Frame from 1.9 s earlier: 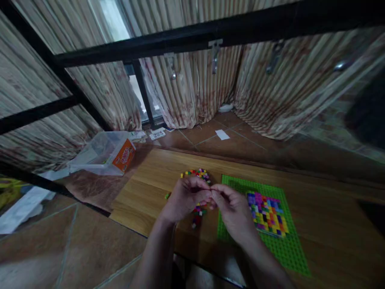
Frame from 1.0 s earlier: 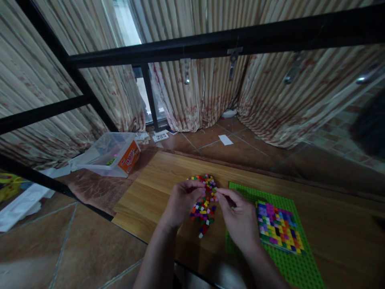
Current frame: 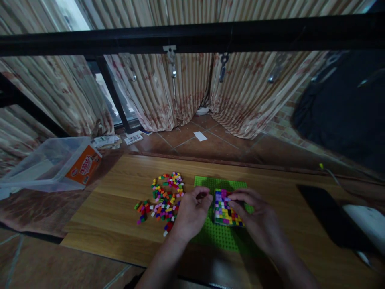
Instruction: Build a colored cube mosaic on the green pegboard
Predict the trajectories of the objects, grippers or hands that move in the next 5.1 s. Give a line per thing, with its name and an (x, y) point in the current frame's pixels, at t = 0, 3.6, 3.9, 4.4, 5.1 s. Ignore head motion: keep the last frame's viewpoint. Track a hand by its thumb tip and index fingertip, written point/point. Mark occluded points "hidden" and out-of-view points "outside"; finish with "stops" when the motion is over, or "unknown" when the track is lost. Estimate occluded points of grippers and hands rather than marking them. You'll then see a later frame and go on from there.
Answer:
left hand: (212, 196)/(212, 192) (138, 201)/(139, 192) (154, 206)/(148, 193) (175, 239)/(155, 200) (155, 225)/(152, 195)
right hand: (231, 202)/(228, 201) outside/(265, 284) (305, 284)/(284, 267) (189, 241)/(177, 242) (171, 231)/(166, 234)

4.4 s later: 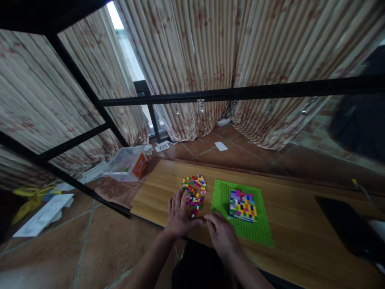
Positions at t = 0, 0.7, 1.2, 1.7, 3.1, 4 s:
small red cube: hidden hidden (196, 213) (202, 221) (242, 192) (243, 192)
left hand: (200, 222)/(186, 192) (185, 209)/(184, 188) (194, 211)/(196, 217) (200, 215)/(201, 222) (232, 185)/(235, 181) (239, 191)/(242, 186)
right hand: (210, 221)/(202, 221) (197, 215)/(194, 217) (195, 216)/(193, 215) (203, 220)/(200, 220) (242, 191)/(241, 190) (242, 193)/(242, 192)

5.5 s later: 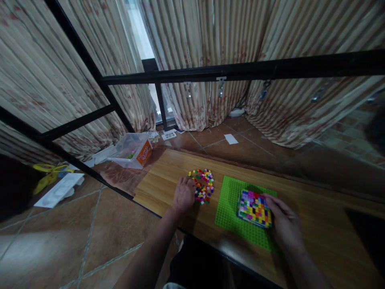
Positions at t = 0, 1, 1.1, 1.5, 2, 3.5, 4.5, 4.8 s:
small lime green cube: hidden (249, 222) (252, 218) (258, 196) (256, 193) hidden hidden hidden
small colored cube: hidden hidden hidden hidden hidden (185, 187) (230, 199) (254, 197)
left hand: (194, 186)/(197, 189) (253, 217)/(249, 223) (254, 213)/(251, 221) (241, 188)/(242, 185) (253, 193)/(258, 190) (184, 191)/(185, 189) (228, 202)/(233, 200) (248, 199)/(256, 198)
right hand: (266, 199)/(264, 197) (254, 227)/(247, 221) (259, 221)/(253, 216) (261, 197)/(258, 196) (259, 194)/(258, 193) (274, 201)/(267, 198) stops

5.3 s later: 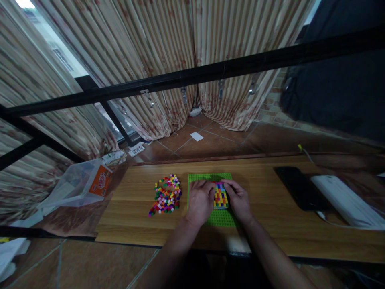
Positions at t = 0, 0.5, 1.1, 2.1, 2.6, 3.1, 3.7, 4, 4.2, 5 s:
left hand: (214, 190)/(218, 190) (207, 196)/(209, 188) (200, 193)/(199, 185) (211, 187)/(212, 180) (197, 191)/(197, 183) (149, 224)/(147, 210) (157, 224)/(157, 203) (154, 226)/(153, 204) (153, 223)/(154, 204) (154, 216)/(156, 204)
right hand: (224, 184)/(221, 183) (224, 192)/(220, 188) (219, 192)/(217, 189) (217, 185)/(217, 185) (221, 187)/(222, 187) (181, 219)/(178, 218) (174, 204)/(171, 205) (171, 208)/(168, 207) (171, 209)/(169, 209) (175, 191)/(172, 192)

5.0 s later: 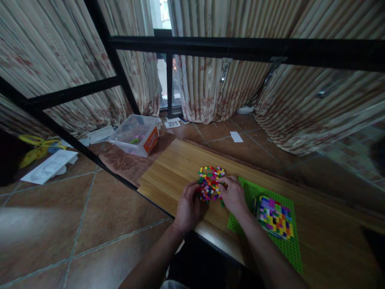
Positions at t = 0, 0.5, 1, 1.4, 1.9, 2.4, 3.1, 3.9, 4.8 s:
small pink cube: hidden hidden hidden hidden (216, 186) (222, 229) (287, 214) (283, 206) (282, 205)
left hand: (196, 197)/(202, 187) (195, 199)/(203, 187) (195, 195)/(200, 187) (198, 195)/(200, 186) (200, 194)/(200, 186) (227, 229)/(221, 235) (222, 185)/(221, 189) (273, 202)/(267, 189) (272, 205)/(275, 200)
right hand: (221, 184)/(216, 183) (218, 186)/(212, 183) (221, 186)/(218, 187) (218, 186)/(217, 189) (216, 188)/(214, 191) (224, 234)/(221, 234) (293, 218)/(285, 215) (283, 210)/(281, 206) (287, 208)/(282, 206)

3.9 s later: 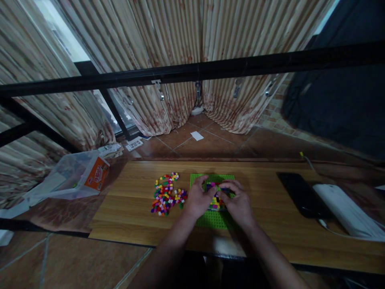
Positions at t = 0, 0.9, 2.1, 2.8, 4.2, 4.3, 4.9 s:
pile of small colored cubes: (167, 194) (167, 194) (170, 194) (170, 201) stops
left hand: (213, 188)/(209, 178) (214, 190)/(216, 184) (176, 208)/(156, 185) (170, 206)/(163, 184) (148, 213)/(147, 205) (150, 220)/(147, 210) (161, 229)/(159, 214)
right hand: (220, 191)/(218, 188) (221, 188)/(219, 188) (165, 179)/(166, 173) (166, 185)/(162, 188) (186, 220)/(185, 212) (189, 226)/(187, 222) (183, 218)/(182, 222)

